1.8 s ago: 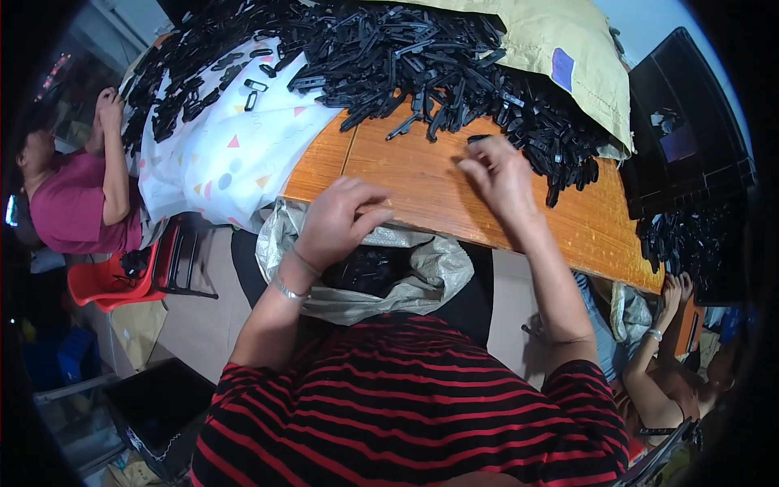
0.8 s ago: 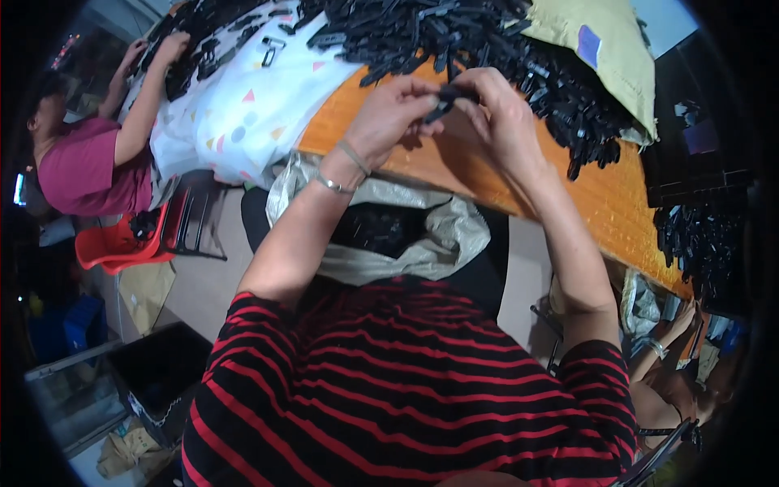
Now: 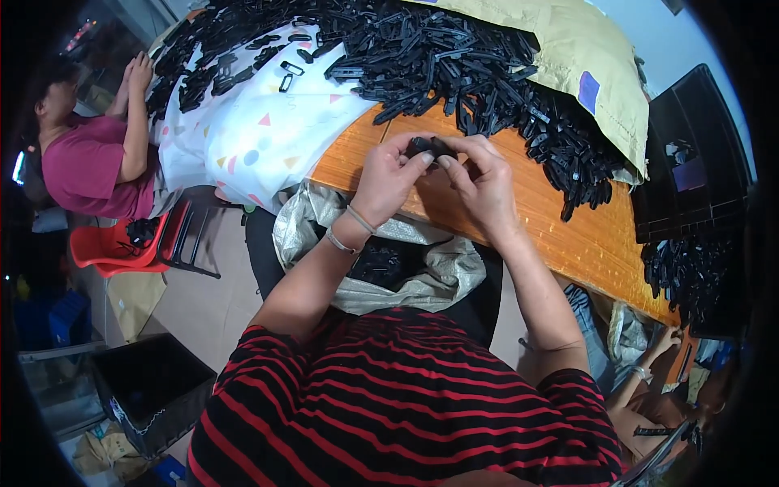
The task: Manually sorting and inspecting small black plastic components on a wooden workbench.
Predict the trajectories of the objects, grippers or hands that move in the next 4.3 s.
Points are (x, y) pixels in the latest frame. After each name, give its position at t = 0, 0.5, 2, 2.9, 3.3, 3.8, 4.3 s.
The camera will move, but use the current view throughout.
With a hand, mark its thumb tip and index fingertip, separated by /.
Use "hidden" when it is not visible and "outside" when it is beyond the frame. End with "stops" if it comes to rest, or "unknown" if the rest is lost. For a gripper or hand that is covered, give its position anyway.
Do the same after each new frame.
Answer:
black plastic oval frame: (442, 149) (432, 157) (438, 154) (425, 150) (427, 149) (401, 180) hidden
black plastic lever: (419, 146) (416, 151) (428, 151) (417, 145) (421, 148) (394, 177) hidden
left hand: (428, 154)/(434, 139) (429, 167)/(420, 130) (431, 167)/(428, 132) (433, 164)/(423, 134) (431, 160)/(428, 139) (401, 177)/(402, 180) (454, 140)/(461, 133)
right hand: (448, 158)/(446, 142) (434, 168)/(439, 153) (446, 166)/(448, 149) (436, 165)/(437, 146) (423, 165)/(444, 147) (398, 205)/(421, 184) (542, 160)/(544, 143)

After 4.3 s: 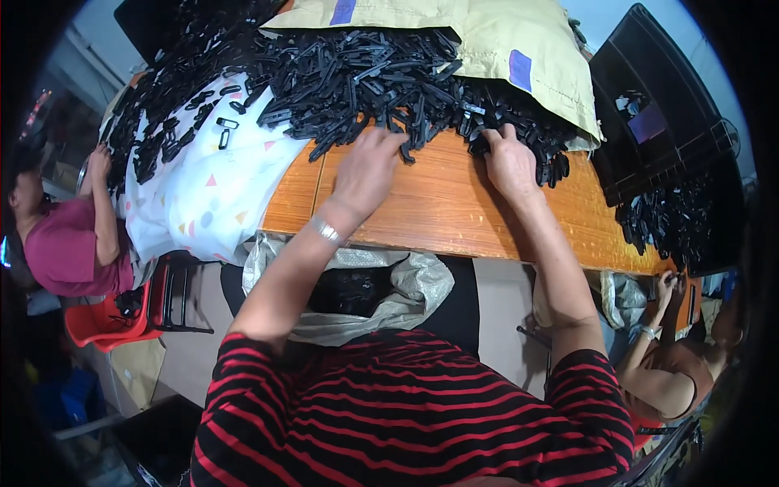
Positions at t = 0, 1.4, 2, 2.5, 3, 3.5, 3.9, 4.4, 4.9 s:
black plastic oval frame: (484, 144) (411, 173) (397, 174) (384, 177) (350, 234) hidden hidden hidden hidden
black plastic lever: hidden (394, 174) (379, 171) (374, 176) (342, 228) hidden hidden hidden hidden
black plastic oval frame: hidden hidden hidden hidden hidden (458, 155) (466, 159) (394, 163) (394, 167)
left hand: (390, 157)/(396, 148) (394, 177)/(396, 161) (390, 183)/(385, 162) (388, 186)/(384, 166) (355, 227)/(353, 225) (380, 158)/(371, 152) (374, 158)/(364, 154) (387, 174)/(379, 147) (382, 172)/(376, 143)
right hand: (487, 151)/(486, 132) (418, 180)/(424, 160) (404, 184)/(401, 168) (396, 190)/(398, 169) (373, 240)/(376, 217) (446, 162)/(463, 158) (460, 172)/(471, 161) (399, 174)/(398, 162) (398, 177)/(399, 164)

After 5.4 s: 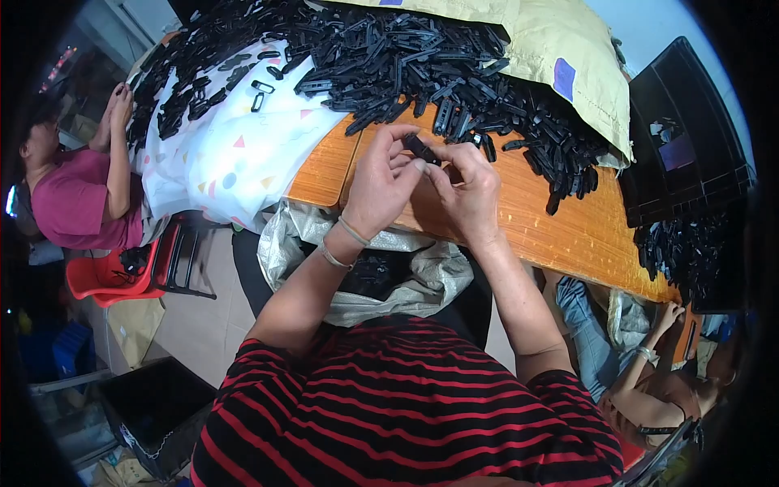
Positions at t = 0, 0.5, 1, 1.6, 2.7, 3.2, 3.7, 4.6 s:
black plastic oval frame: (426, 153) (404, 163) hidden hidden hidden hidden hidden hidden
black plastic lever: (414, 145) (398, 160) hidden hidden hidden hidden hidden hidden
black plastic oval frame: hidden hidden (459, 146) (476, 145) (412, 152) (387, 185) hidden hidden
black plastic lever: hidden hidden hidden (432, 115) (403, 148) (381, 184) hidden hidden
black plastic oval frame: hidden hidden hidden hidden hidden hidden (468, 142) (416, 146)
left hand: (424, 162)/(416, 132) (411, 174)/(404, 152) (421, 150)/(418, 144) (431, 129)/(427, 113) (415, 163)/(412, 140) (399, 195)/(395, 186) (370, 132)/(364, 119) (392, 162)/(397, 147)
right hand: (434, 167)/(438, 151) (403, 186)/(418, 164) (466, 155)/(459, 140) (474, 151)/(483, 145) (419, 165)/(426, 151) (394, 202)/(407, 179) (474, 161)/(460, 150) (412, 157)/(413, 137)

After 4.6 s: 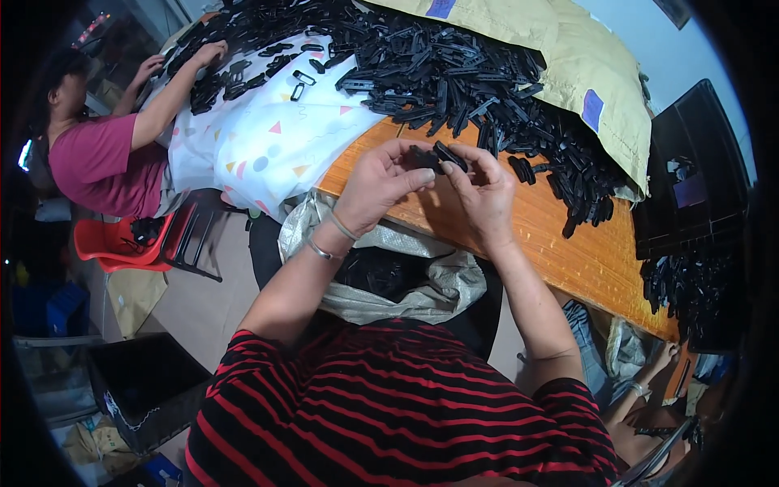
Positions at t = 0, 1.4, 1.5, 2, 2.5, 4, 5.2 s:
black plastic oval frame: (450, 156) (431, 177) (428, 186) hidden hidden hidden hidden
black plastic lever: (425, 158) (420, 173) (420, 186) hidden hidden hidden hidden
black plastic oval frame: (519, 169) (519, 169) (519, 169) (516, 164) (519, 165) (413, 188) hidden
black plastic lever: hidden hidden hidden hidden (412, 110) (398, 187) hidden
black plastic oval frame: hidden hidden hidden hidden hidden (533, 174) (466, 150)
left hand: (428, 168)/(433, 154) (431, 186)/(433, 167) (429, 187)/(430, 175) (407, 174)/(405, 159) (409, 121)/(408, 107) (417, 199)/(414, 189) (425, 146)/(427, 140)
right hand: (445, 165)/(449, 147) (429, 190)/(437, 170) (427, 191)/(436, 173) (512, 173)/(516, 160) (505, 169)/(509, 160) (411, 220)/(422, 195) (459, 158)/(467, 145)

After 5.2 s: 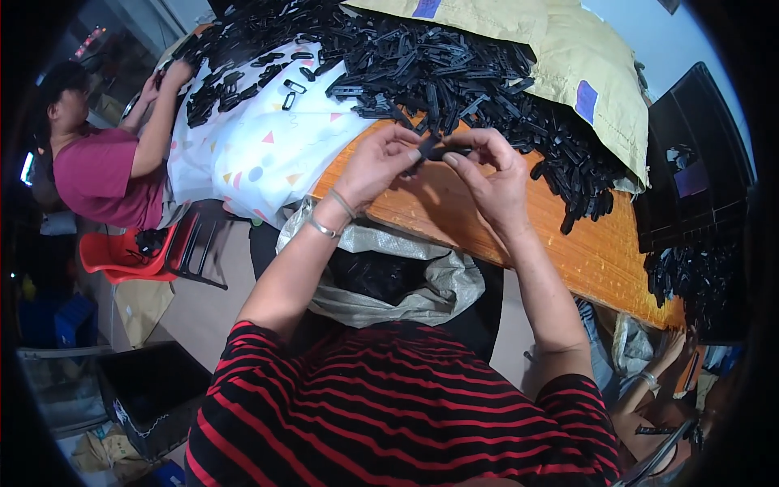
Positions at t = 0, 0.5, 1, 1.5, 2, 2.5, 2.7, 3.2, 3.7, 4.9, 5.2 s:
black plastic oval frame: (453, 151) (429, 154) (428, 159) (417, 172) (401, 188) hidden hidden hidden hidden hidden hidden
black plastic lever: (425, 149) (409, 153) (408, 156) (406, 168) (391, 184) hidden hidden hidden hidden hidden hidden
black plastic oval frame: hidden hidden hidden hidden hidden hidden (520, 179) (494, 189) (454, 176) (445, 167) (437, 168)
black plastic lever: hidden hidden hidden hidden hidden hidden hidden (438, 151) (439, 181) (428, 163) (426, 161)
left hand: (414, 149)/(417, 143) (415, 161)/(418, 142) (415, 163)/(416, 143) (415, 178)/(410, 145) (405, 192)/(405, 169) (428, 160)/(428, 153) (433, 135)/(431, 127) (426, 156)/(418, 154) (429, 183)/(426, 175) (430, 170)/(427, 145) (436, 174)/(431, 143)
right hand: (449, 159)/(456, 145) (439, 165)/(441, 144) (436, 170)/(438, 152) (416, 181)/(429, 158) (408, 215)/(420, 197) (542, 179)/(535, 167) (522, 181)/(519, 171) (498, 194)/(494, 177) (460, 187)/(454, 169) (444, 178)/(443, 159) (441, 181)/(443, 160)

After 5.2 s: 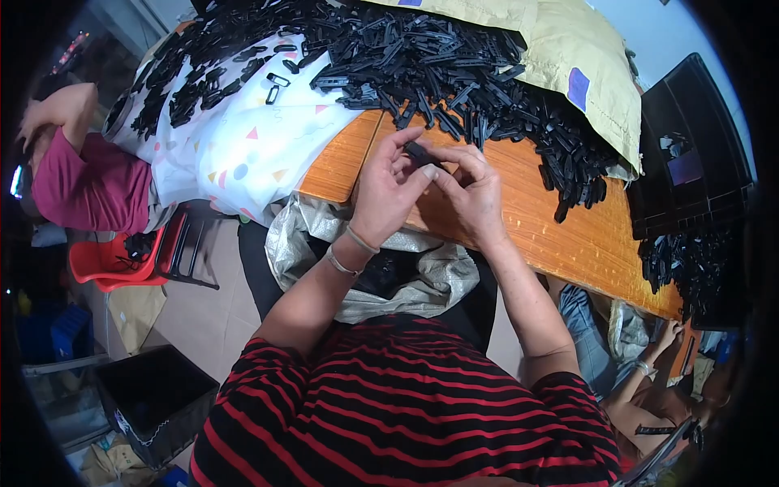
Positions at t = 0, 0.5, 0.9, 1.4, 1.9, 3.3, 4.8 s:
black plastic oval frame: hidden hidden hidden (526, 160) (482, 182) (397, 144) hidden
black plastic lever: hidden hidden hidden (407, 113) (414, 140) (385, 141) hidden
left hand: (427, 164)/(420, 132) (422, 169)/(417, 131) (377, 232)/(378, 230) (409, 125)/(402, 111) (405, 140)/(405, 132) (408, 158)/(394, 119) (421, 159)/(424, 145)
right hand: (432, 171)/(433, 150) (421, 176)/(423, 157) (480, 206)/(485, 198) (525, 169)/(533, 158) (491, 189)/(483, 174) (412, 156)/(415, 136) (525, 197)/(528, 185)

